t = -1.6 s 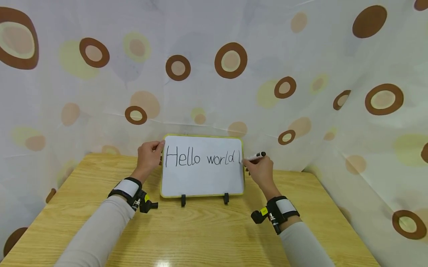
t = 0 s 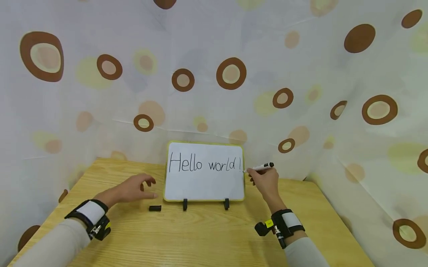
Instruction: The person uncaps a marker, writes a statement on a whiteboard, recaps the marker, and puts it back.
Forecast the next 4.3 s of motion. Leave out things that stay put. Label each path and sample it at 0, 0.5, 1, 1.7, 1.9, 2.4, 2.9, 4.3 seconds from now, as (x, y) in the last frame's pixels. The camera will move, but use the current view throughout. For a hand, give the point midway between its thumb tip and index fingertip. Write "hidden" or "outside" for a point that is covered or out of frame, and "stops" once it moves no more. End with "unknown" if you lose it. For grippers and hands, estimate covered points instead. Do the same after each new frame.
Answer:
white marker pen: (261, 168) (262, 169) (258, 174) (225, 180) (223, 179) (226, 181) (225, 180) (208, 203)
black marker cap: (155, 208) (155, 204) (164, 175) (202, 184) (203, 184) (206, 186) (204, 184) (195, 228)
left hand: (165, 186) (164, 202) (171, 177) (206, 184) (209, 184) (211, 186) (210, 185) (199, 186)
right hand: (253, 169) (252, 169) (249, 170) (219, 180) (216, 180) (217, 181) (216, 181) (205, 215)

